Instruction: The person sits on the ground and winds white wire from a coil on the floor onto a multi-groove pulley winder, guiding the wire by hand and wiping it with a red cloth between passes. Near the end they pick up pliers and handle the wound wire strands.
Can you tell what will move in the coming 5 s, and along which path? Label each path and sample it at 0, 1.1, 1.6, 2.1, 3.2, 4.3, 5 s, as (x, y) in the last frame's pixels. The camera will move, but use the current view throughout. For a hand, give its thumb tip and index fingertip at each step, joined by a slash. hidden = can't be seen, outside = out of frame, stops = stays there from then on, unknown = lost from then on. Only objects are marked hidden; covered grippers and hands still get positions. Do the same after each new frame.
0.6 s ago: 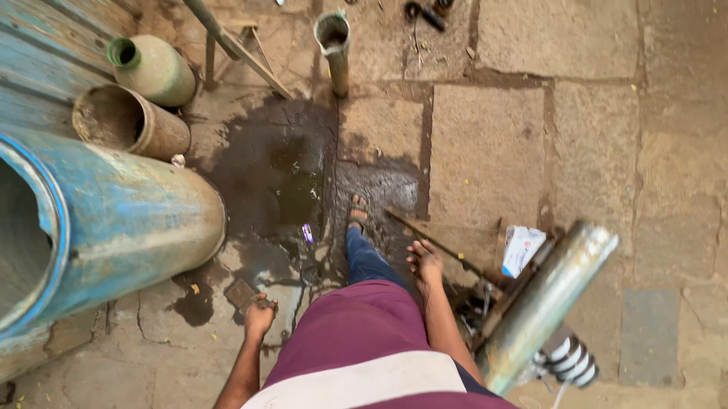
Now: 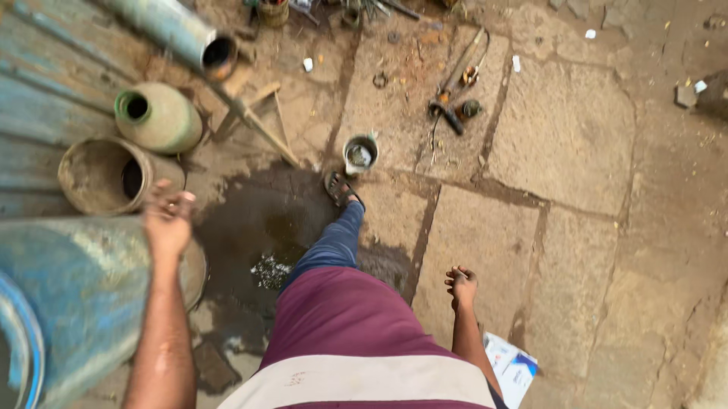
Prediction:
red and black handled pliers: hidden outside outside outside (301, 119) outside outside
right hand: (452, 257)/(457, 257) outside outside outside (324, 115)/(302, 136) outside outside

